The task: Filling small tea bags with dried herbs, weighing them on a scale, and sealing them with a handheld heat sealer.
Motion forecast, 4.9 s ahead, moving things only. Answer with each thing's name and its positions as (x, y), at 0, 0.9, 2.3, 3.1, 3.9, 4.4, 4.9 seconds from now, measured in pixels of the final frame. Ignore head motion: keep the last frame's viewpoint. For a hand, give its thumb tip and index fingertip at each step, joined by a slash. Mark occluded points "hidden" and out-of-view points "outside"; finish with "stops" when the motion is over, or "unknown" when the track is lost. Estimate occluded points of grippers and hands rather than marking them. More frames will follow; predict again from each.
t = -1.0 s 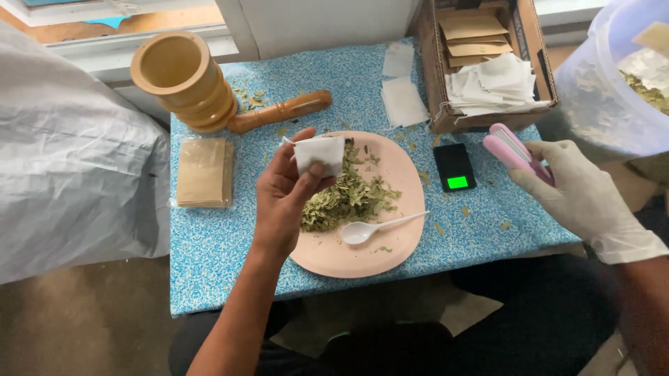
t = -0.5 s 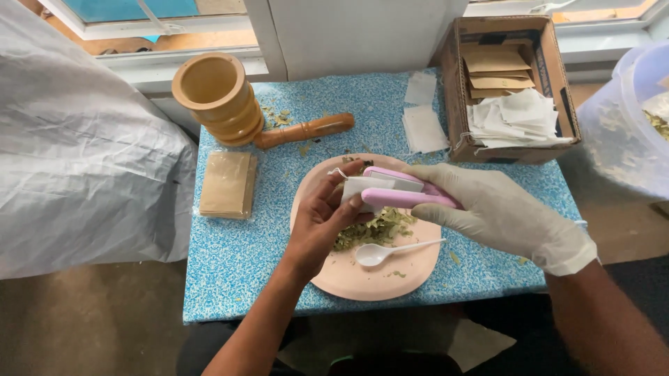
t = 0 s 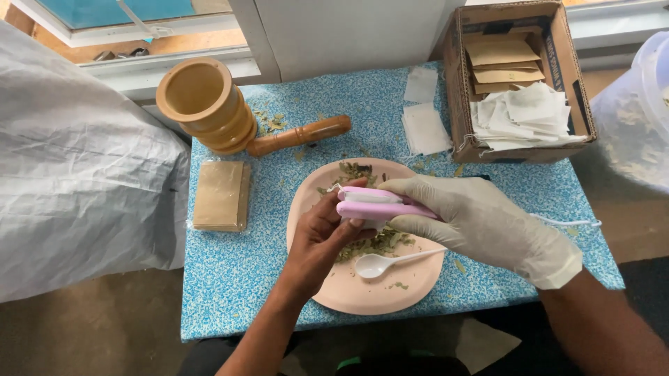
left hand: (360, 220)/(366, 185) (363, 233)/(361, 186) (363, 225)/(356, 199) (353, 212)/(354, 196) (356, 218)/(360, 200) stops
right hand: (394, 223)/(374, 192) (396, 226)/(377, 193) (387, 220)/(365, 184) (381, 219)/(368, 186) (383, 222)/(365, 195) (383, 222)/(365, 197) (378, 226)/(361, 196)

